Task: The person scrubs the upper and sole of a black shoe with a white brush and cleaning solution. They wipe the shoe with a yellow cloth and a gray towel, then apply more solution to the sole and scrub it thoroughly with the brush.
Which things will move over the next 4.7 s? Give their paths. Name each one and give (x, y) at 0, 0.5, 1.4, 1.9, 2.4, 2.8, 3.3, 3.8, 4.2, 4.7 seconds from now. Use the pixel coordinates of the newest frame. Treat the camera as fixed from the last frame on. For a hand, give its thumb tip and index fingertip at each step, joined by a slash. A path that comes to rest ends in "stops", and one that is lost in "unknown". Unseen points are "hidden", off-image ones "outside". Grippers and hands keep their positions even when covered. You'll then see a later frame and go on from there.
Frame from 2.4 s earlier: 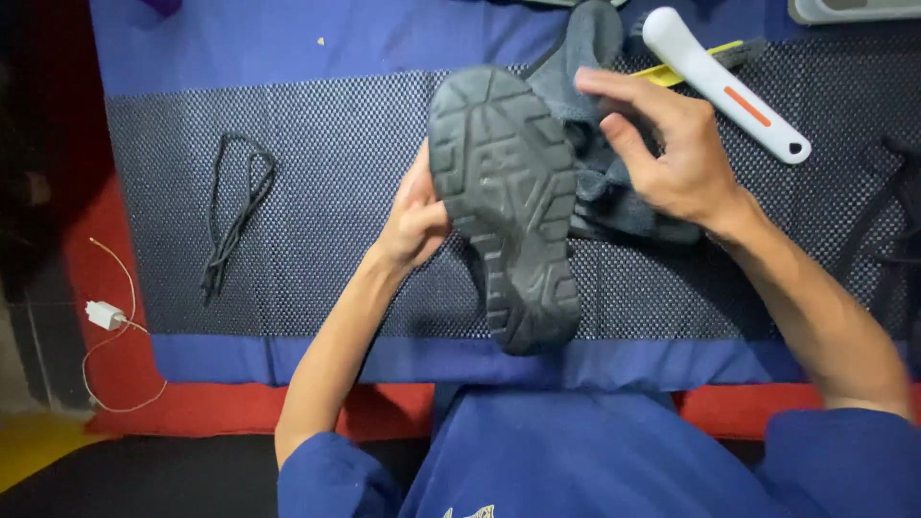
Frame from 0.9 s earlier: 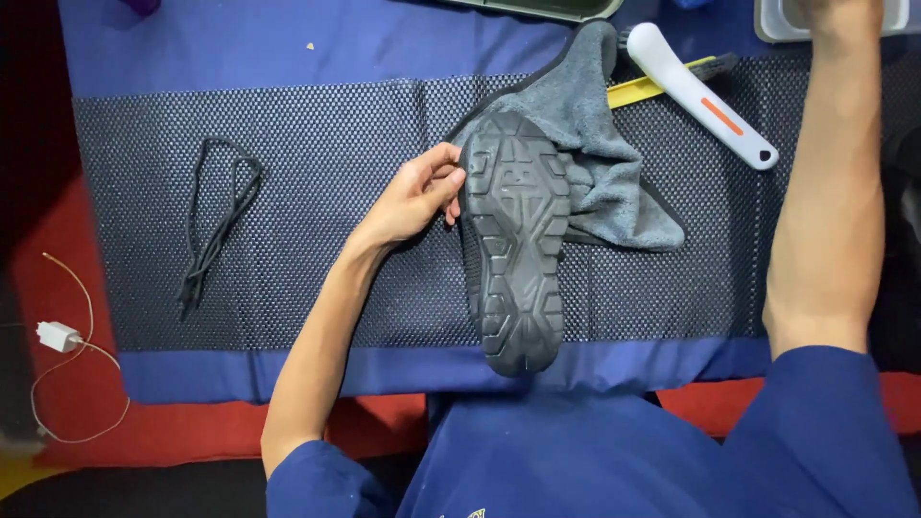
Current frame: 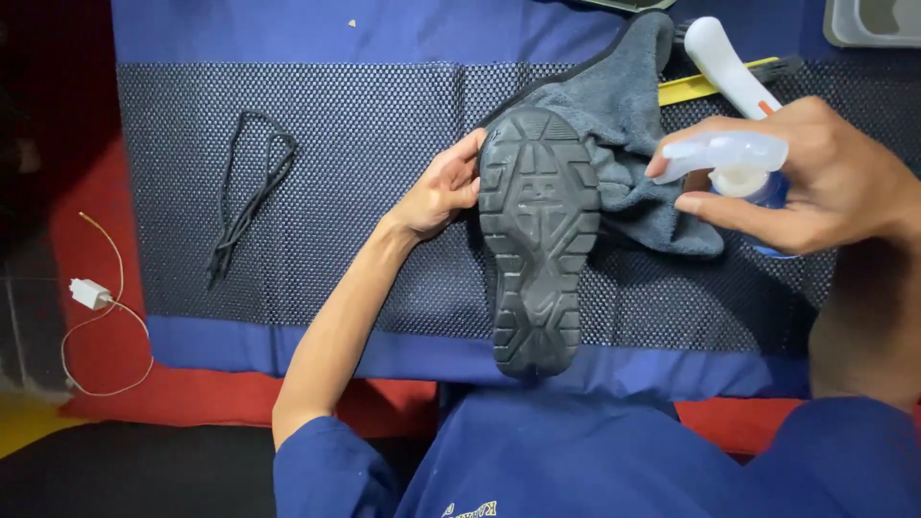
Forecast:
black shoe: (537, 237) (535, 240) (535, 239) (529, 241) (506, 243) (519, 243) (516, 242) stops
white scrub brush: (737, 81) (737, 81) (737, 81) (737, 81) (802, 84) (907, 39) outside outside outside outside
blue spray bottle: (755, 194) (733, 179) (812, 82) (779, 21) outside stops
left hand: (491, 182)/(497, 167) (491, 191)/(516, 141) (491, 184)/(510, 139) (488, 178)/(500, 146) (443, 140)/(449, 148) (448, 132)/(431, 162) (443, 130)/(433, 162) (441, 130)/(432, 165) (440, 132)/(433, 163) (459, 125)/(470, 138)
right hand: (686, 206)/(664, 175) (668, 190)/(648, 160) (848, 37)/(839, 74) unknown

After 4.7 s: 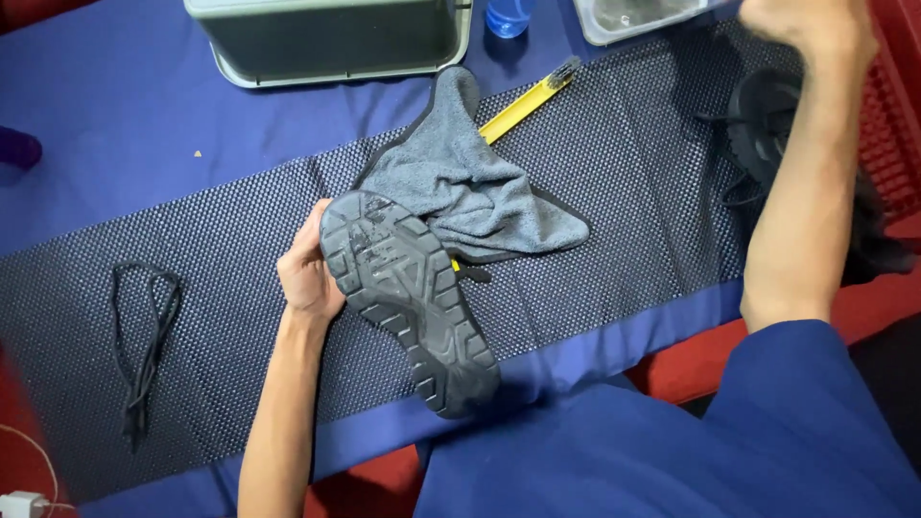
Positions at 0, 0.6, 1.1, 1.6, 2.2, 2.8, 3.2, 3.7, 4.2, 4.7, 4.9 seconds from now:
black shoe: (410, 301) (411, 301) (413, 302) (414, 302) (411, 300) (419, 300) (423, 300) stops
white scrub brush: (700, 5) (716, 5) outside (703, 8) (550, 83) (402, 185) (417, 156) (418, 182) (406, 210) (408, 187) (408, 159)
left hand: (322, 218)/(336, 226) (322, 220)/(340, 223) (328, 221)/(344, 224) (327, 222)/(345, 222) (324, 225)/(350, 219) (331, 216)/(359, 219) (339, 214)/(367, 223) (348, 219)/(373, 225) (349, 217)/(371, 225) (351, 220)/(372, 222) (355, 223)/(373, 222)
right hand: (759, 31)/(765, 26) (713, 12)/outside (710, 8)/outside (704, 16)/outside (591, 84)/(576, 54) (390, 172)/(446, 166) (410, 134)/(458, 134) (399, 178)/(440, 171) (380, 217)/(433, 205) (379, 186)/(423, 180) (381, 157)/(430, 152)

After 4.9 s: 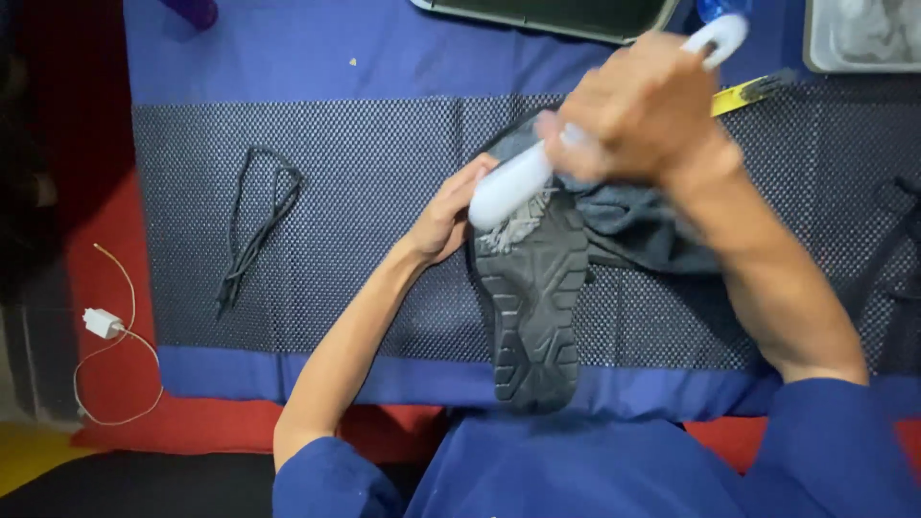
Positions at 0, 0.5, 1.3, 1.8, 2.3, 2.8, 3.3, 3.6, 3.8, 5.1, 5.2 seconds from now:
black shoe: (530, 283) (536, 283) (532, 284) (533, 285) (528, 294) (525, 294) (524, 283) (518, 281) (519, 282) (514, 273) (512, 274)
white scrub brush: (597, 129) (611, 130) (597, 140) (603, 133) (610, 127) (624, 136) (620, 146) (623, 123) (615, 155) (641, 135) (634, 124)
left hand: (488, 176)/(503, 181) (490, 174)/(508, 183) (488, 172)/(497, 188) (488, 178)/(500, 189) (485, 179)/(489, 200) (482, 186)/(487, 198) (477, 174)/(480, 189) (472, 176)/(471, 185) (473, 177)/(472, 189) (460, 170)/(459, 179) (459, 172)/(457, 180)
right hand: (542, 117)/(594, 128) (559, 115)/(605, 124) (546, 131)/(586, 133) (553, 123)/(598, 131) (569, 109)/(610, 128) (573, 126)/(616, 131) (569, 143)/(619, 148) (574, 115)/(612, 125) (563, 151)/(610, 156) (590, 121)/(641, 137) (583, 97)/(622, 119)

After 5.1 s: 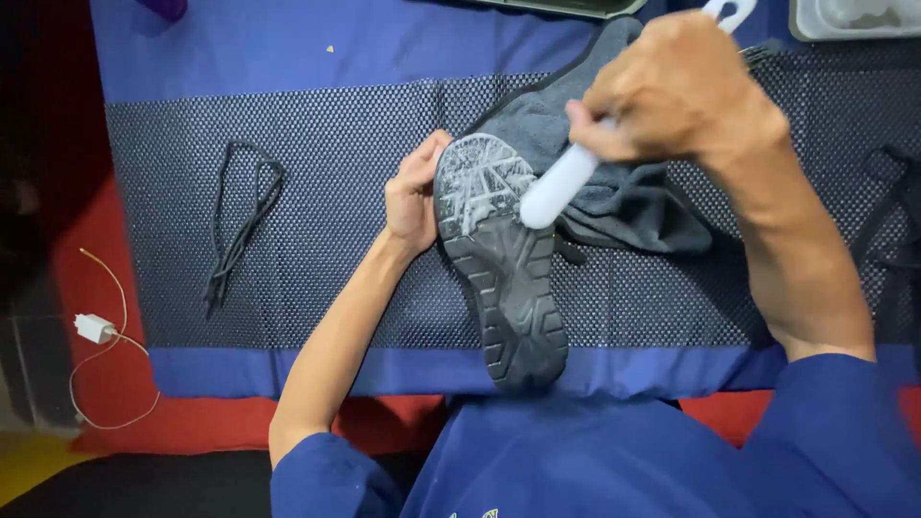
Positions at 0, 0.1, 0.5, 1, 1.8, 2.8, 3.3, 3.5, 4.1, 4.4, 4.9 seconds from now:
white scrub brush: (626, 115) (618, 103) (626, 128) (636, 121) (627, 117) (615, 134) (608, 155) (606, 158) (618, 114) (624, 100) (620, 93)
right hand: (573, 102)/(625, 117) (565, 77)/(606, 99) (568, 123)/(627, 135) (578, 109)/(635, 126) (580, 92)/(640, 102) (568, 118)/(621, 134) (556, 139)/(613, 145) (546, 147)/(606, 151) (560, 99)/(615, 112) (575, 70)/(619, 81) (570, 55)/(611, 73)

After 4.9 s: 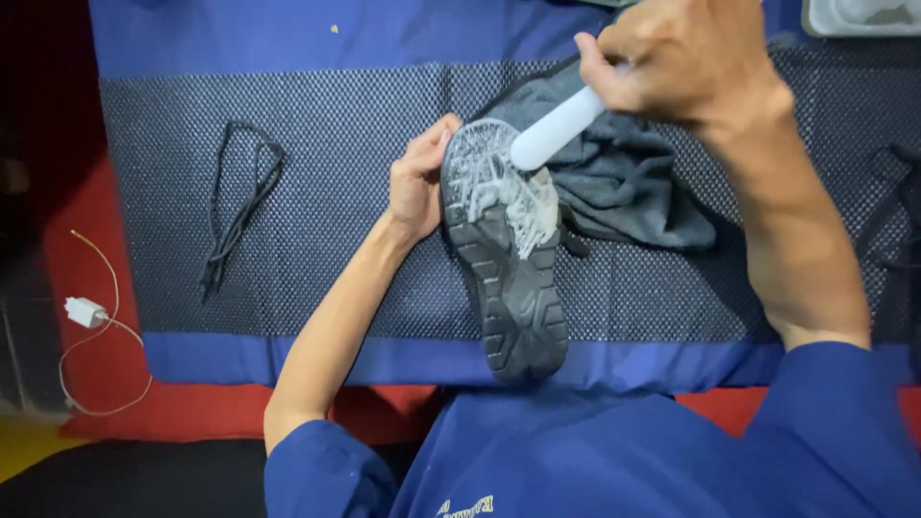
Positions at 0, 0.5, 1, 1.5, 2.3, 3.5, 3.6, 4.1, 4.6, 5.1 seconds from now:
white scrub brush: (630, 79) (626, 72) (624, 80) (626, 75) (609, 77) (551, 123) (568, 94) (553, 120) (557, 127) (568, 130)
right hand: (581, 39)/(622, 58) (575, 22)/(626, 57) (569, 32)/(612, 60) (575, 27)/(612, 54) (556, 34)/(591, 65) (479, 115)/(541, 126) (510, 69)/(558, 83) (474, 114)/(535, 120) (483, 125)/(538, 126) (494, 119)/(554, 136)

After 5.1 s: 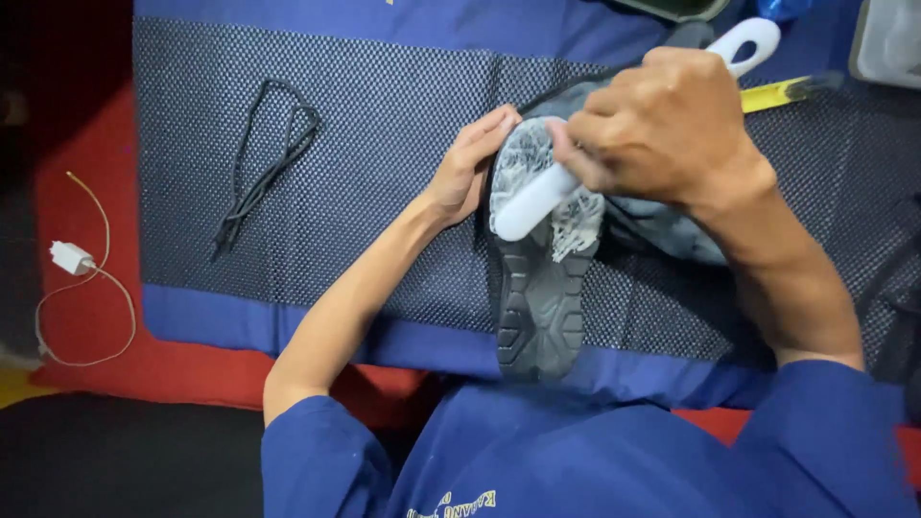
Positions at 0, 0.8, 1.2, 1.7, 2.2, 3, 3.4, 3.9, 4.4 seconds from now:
white scrub brush: (622, 138) (633, 131) (640, 111) (646, 120) (658, 113) (676, 117) (687, 92) (698, 103) (686, 124)
left hand: (513, 123)/(510, 146) (514, 126)/(503, 148) (513, 126)/(507, 147) (512, 126)/(507, 146) (512, 127)/(502, 149) (513, 128)/(500, 149) (506, 126)/(496, 147) (497, 133)/(483, 143) (492, 153)/(478, 145)
right hand: (548, 116)/(605, 142) (562, 98)/(615, 115) (585, 73)/(638, 96) (585, 89)/(636, 104) (596, 83)/(649, 105) (618, 87)/(658, 103) (644, 43)/(683, 73) (661, 67)/(701, 84) (644, 92)/(721, 118)

